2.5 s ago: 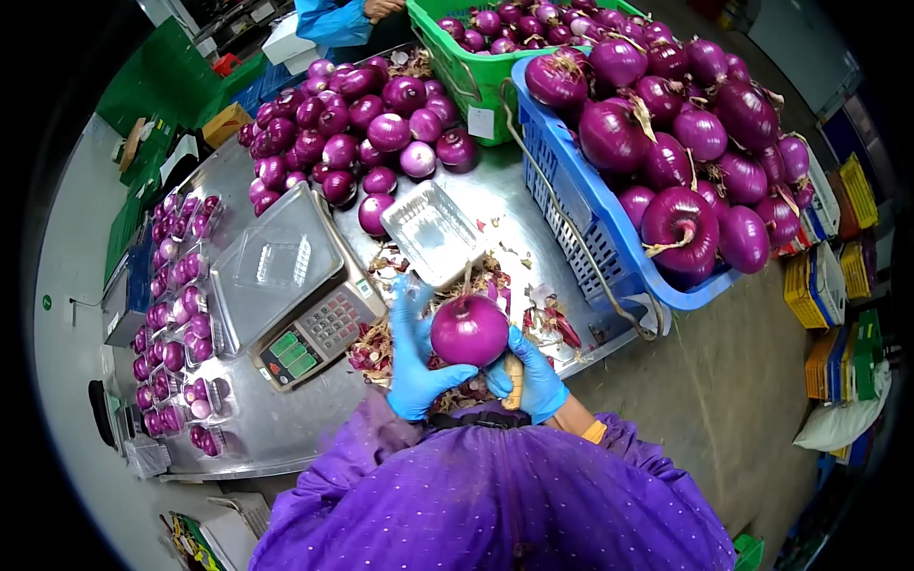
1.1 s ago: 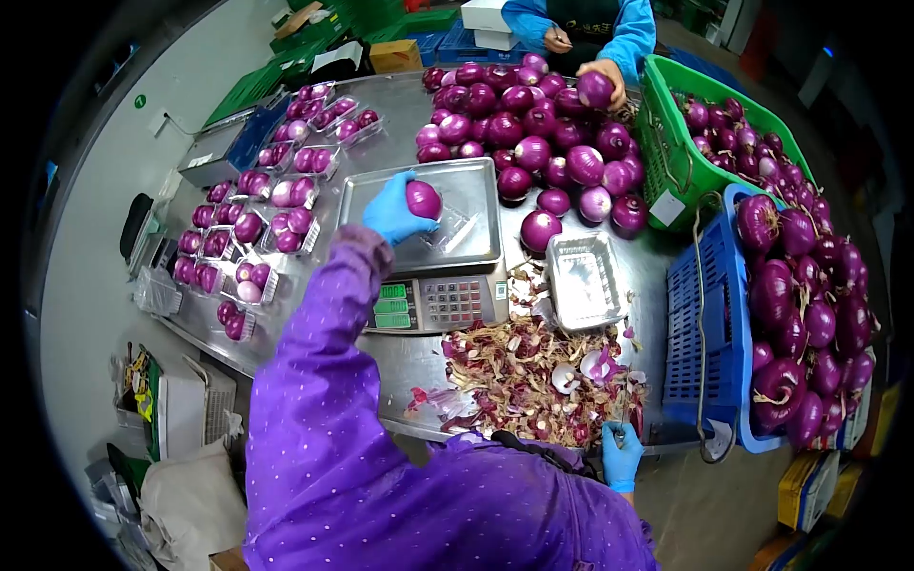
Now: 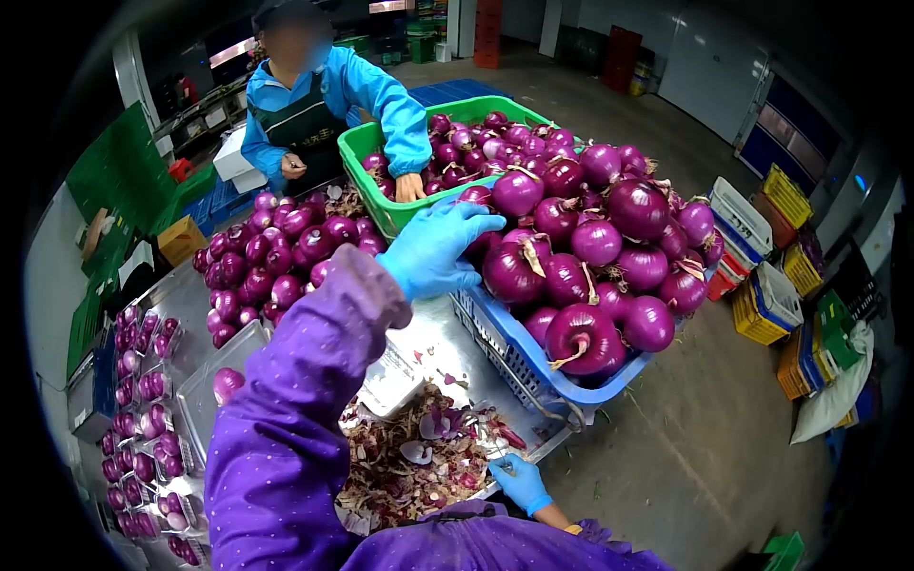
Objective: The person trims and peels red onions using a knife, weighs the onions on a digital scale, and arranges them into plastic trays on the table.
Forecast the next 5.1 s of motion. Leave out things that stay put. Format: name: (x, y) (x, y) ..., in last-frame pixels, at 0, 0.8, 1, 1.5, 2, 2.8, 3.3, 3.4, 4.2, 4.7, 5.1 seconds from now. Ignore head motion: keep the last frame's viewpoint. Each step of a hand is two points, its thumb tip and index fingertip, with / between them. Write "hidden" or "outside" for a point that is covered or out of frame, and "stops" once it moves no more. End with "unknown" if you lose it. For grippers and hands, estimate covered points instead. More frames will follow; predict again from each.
dark red onion: (474, 226) (393, 383) (397, 402) (403, 421) (416, 447) (421, 475) (416, 458) (423, 457) (389, 459) (415, 479) (390, 470)
curved knife with wooden handle: (503, 465) (459, 422) (424, 410) (452, 428) (463, 428) (458, 457) (444, 432) (457, 430) (410, 463) (447, 474) (466, 472)
left hand: (473, 276)/(498, 220) (385, 396)/(384, 360) (397, 421)/(390, 381) (400, 436)/(393, 397) (374, 420)/(428, 425) (386, 441)/(439, 453) (410, 448)/(412, 435) (410, 463)/(405, 436) (403, 482)/(368, 432) (437, 501)/(394, 452) (413, 494)/(363, 441)
right hand: (490, 467)/(493, 464) (458, 441)/(458, 429) (442, 432)/(440, 420) (463, 449)/(464, 434) (475, 446)/(473, 435) (471, 467)/(466, 453) (432, 467)/(433, 429) (435, 457)/(434, 432) (435, 478)/(434, 468) (456, 485)/(459, 478) (461, 478)/(465, 471)

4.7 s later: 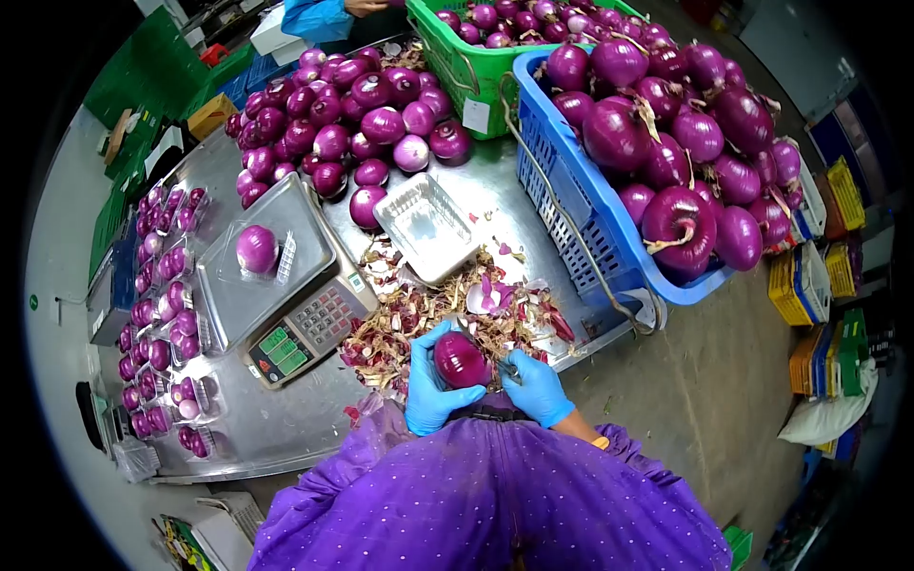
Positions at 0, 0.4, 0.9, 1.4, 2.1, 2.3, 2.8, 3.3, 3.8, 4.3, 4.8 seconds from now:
light purple peeled onion: (257, 248) (257, 248) (257, 248) (257, 248) (257, 248) (257, 248) (257, 248) (246, 250) (227, 251) stops
dark red onion: (460, 360) (435, 347) (454, 361) (442, 361) (315, 321) (251, 275) (272, 245) (271, 244) (264, 255) stops
curved knife with wooden handle: (493, 358) (518, 359) (473, 356) (520, 345) (515, 333) (510, 332) (379, 269) (275, 219) (270, 246) (345, 232) (262, 238)
left hand: (486, 390)/(442, 325) (463, 379)/(410, 307) (453, 375)/(450, 328) (443, 382)/(441, 322) (339, 348)/(282, 293) (267, 302)/(229, 251) (270, 275)/(259, 222) (247, 267)/(238, 229) (224, 265)/(215, 238) (158, 277)/(156, 266) (234, 248)/(231, 229)
right hand: (501, 373)/(505, 364) (512, 364)/(517, 357) (502, 370)/(499, 356) (509, 358)/(511, 340) (498, 335)/(499, 332) (491, 339)/(492, 335) (355, 300)/(366, 279) (249, 257)/(272, 217) (247, 262)/(262, 220) (330, 258)/(336, 247) (243, 262)/(268, 225)

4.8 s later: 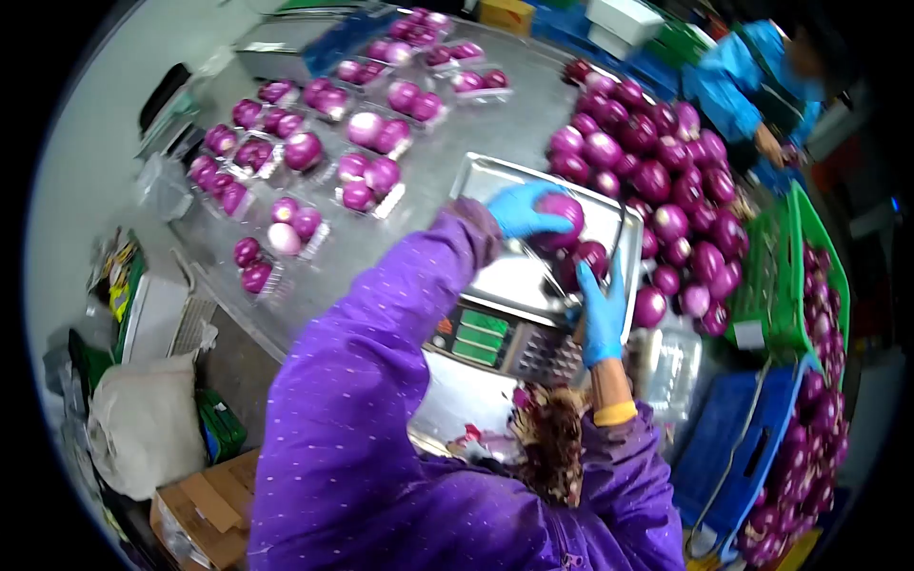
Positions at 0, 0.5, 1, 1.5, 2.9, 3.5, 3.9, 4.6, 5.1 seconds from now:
light purple peeled onion: (557, 220) (425, 248) (305, 341) (275, 299) hidden hidden hidden hidden hidden
dark red onion: (583, 266) (493, 279) (356, 354) (312, 314) hidden hidden hidden hidden hidden
large red onion: (790, 460) (790, 460) (790, 460) (790, 460) (790, 460) (790, 460) (790, 460) (794, 459) (689, 468)
curved knife with wooden handle: (611, 268) (534, 277) (362, 344) (416, 347) (637, 474) (659, 486) (658, 491) (654, 505) (718, 483)
clear plastic tray: (560, 254) (461, 269) (335, 352) (298, 311) hidden hidden hidden hidden hidden
clear plastic tray: (667, 371) (667, 371) (667, 371) (667, 371) (667, 371) (682, 375) (619, 287) (612, 296) (612, 296)
left hand: (565, 226)/(562, 193) (437, 256)/(425, 207) (326, 348)/(285, 313) (324, 328)/(279, 282) (645, 413)/(669, 386) (656, 428)/(656, 419) (629, 318)/(621, 314) (785, 489)/(813, 448) (701, 470)/(699, 452)
right hand: (581, 269)/(612, 253) (490, 308)/(525, 254) (350, 374)/(367, 332) (402, 364)/(400, 344) (620, 471)/(614, 462) (648, 490)/(644, 478) (650, 491)/(646, 481) (646, 506)/(646, 494) (692, 495)/(717, 467)

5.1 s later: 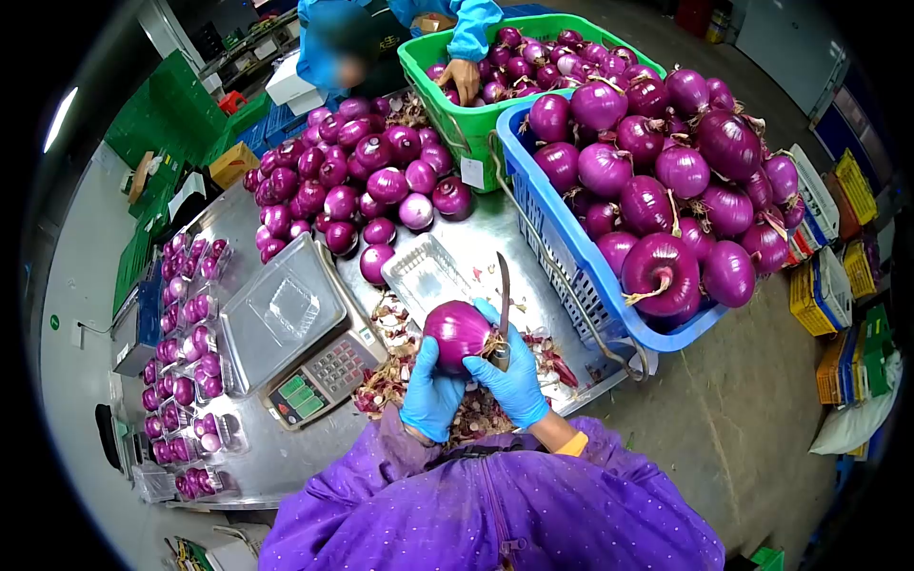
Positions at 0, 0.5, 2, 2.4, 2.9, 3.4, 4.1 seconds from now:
large red onion: (457, 337) (447, 379) (465, 375) (426, 386) (419, 389) (264, 300) (255, 293)
curved knife with wooden handle: (504, 314) (508, 328) (514, 356) (503, 381) (501, 391) (527, 409) (502, 401)
left hand: (421, 337)/(449, 317) (444, 383)/(449, 353) (462, 435)/(430, 343) (440, 415)/(422, 351) (440, 417)/(412, 354) (287, 315)/(251, 280) (421, 272)/(425, 199)
right hand: (463, 359)/(486, 305) (481, 355)/(472, 338) (497, 371)/(478, 351) (474, 380)/(480, 368) (506, 408)/(508, 396) (513, 409)/(516, 404) (489, 405)/(494, 397)

